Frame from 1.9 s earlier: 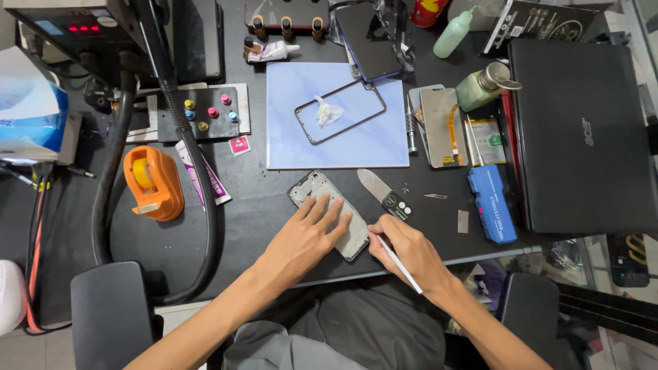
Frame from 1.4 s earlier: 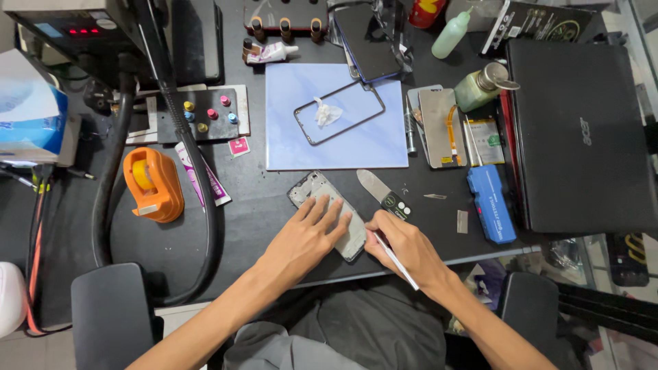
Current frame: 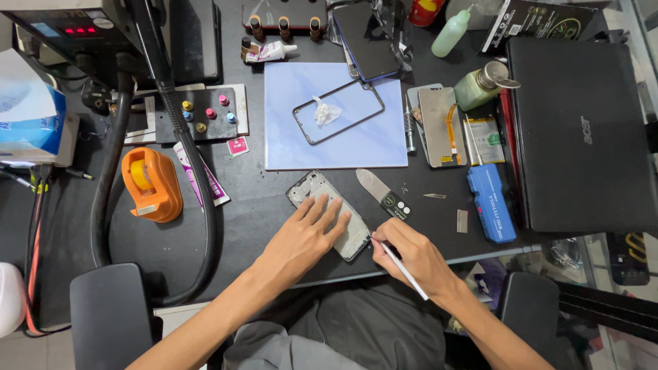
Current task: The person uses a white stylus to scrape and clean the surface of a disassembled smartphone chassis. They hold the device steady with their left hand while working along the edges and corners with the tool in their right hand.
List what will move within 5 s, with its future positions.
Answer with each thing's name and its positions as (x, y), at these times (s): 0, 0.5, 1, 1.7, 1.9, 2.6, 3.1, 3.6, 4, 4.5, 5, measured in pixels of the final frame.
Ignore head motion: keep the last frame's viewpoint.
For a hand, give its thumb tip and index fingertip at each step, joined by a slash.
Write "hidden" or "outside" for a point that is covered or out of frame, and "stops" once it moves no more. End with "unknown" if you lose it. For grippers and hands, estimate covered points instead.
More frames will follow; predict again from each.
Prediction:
white stylus tool: (402, 267) (402, 268) (393, 257) (391, 255) (392, 259) (388, 253) (390, 251) (390, 253) (390, 255) (388, 251) (409, 246)
right hand: (376, 247)/(380, 238) (376, 247)/(379, 238) (364, 237)/(368, 228) (363, 236)/(368, 228) (361, 236)/(368, 229) (361, 233)/(367, 226) (361, 230)/(369, 224) (361, 231)/(368, 224) (360, 231)/(368, 224) (358, 230)/(366, 224) (383, 232)/(385, 221)

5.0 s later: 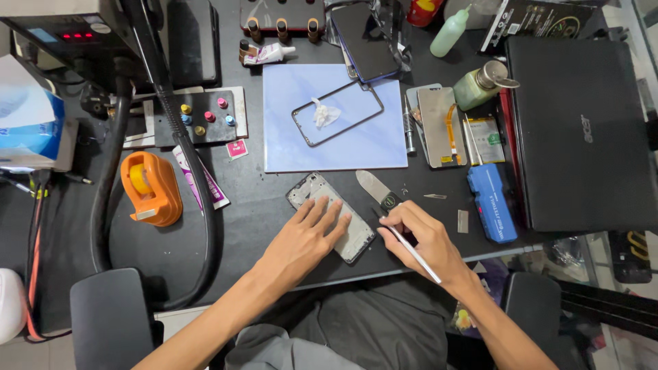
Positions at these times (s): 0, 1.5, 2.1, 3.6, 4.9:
white stylus tool: (409, 248) (393, 266) (397, 269) (395, 260) (398, 259)
right hand: (383, 233)/(386, 222) (370, 246)/(378, 238) (370, 247)/(379, 240) (370, 241)/(377, 234) (367, 239)/(375, 231)

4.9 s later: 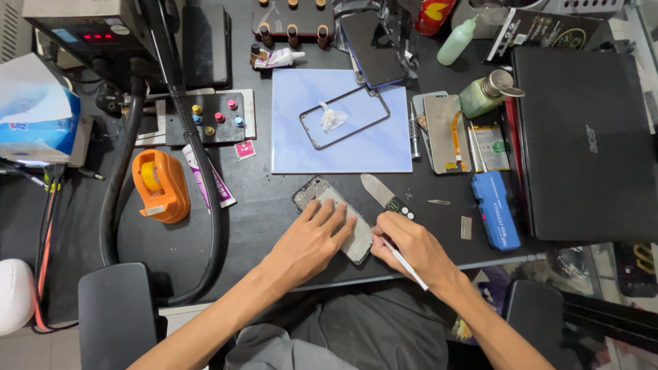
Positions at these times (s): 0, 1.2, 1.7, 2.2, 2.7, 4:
white stylus tool: (403, 261) (400, 257) (392, 247) (394, 243) (400, 255) (399, 255)
right hand: (373, 240)/(380, 232) (369, 235)/(378, 228) (367, 229)/(372, 223) (367, 226)/(374, 220) (368, 231)/(376, 224) (370, 233)/(377, 226)

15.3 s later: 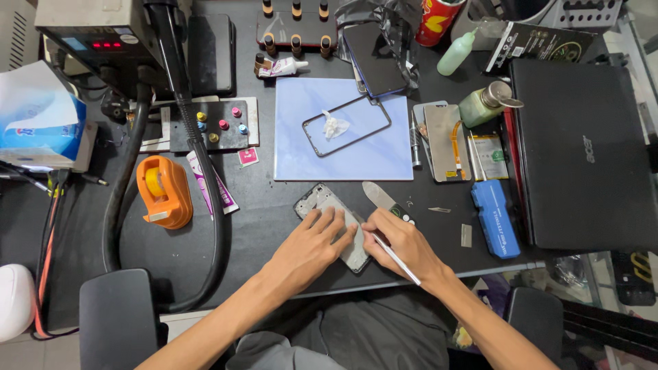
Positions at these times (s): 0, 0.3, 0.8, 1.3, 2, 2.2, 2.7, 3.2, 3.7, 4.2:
white stylus tool: (395, 257) (391, 253) (394, 259) (385, 255) (384, 256) (391, 258) (403, 223) (407, 228) (391, 250) (387, 240)
grey smartphone chassis: (334, 228) (333, 228) (333, 229) (333, 229) (333, 229) (333, 229) (342, 225) (356, 230) stops
left hand: (331, 248)/(351, 220) (330, 248)/(350, 221) (329, 249)/(351, 221) (329, 249)/(349, 223) (329, 250)/(349, 223) (330, 250)/(350, 222) (339, 248)/(359, 222) (349, 262)/(375, 240) stops
right hand: (366, 235)/(369, 228) (364, 233)/(367, 226) (364, 235)/(368, 228) (362, 235)/(365, 228) (360, 234)/(364, 228) (362, 234)/(366, 227) (380, 208)/(375, 199) (370, 222)/(373, 217) (374, 219)/(379, 218) (374, 221)/(379, 216)

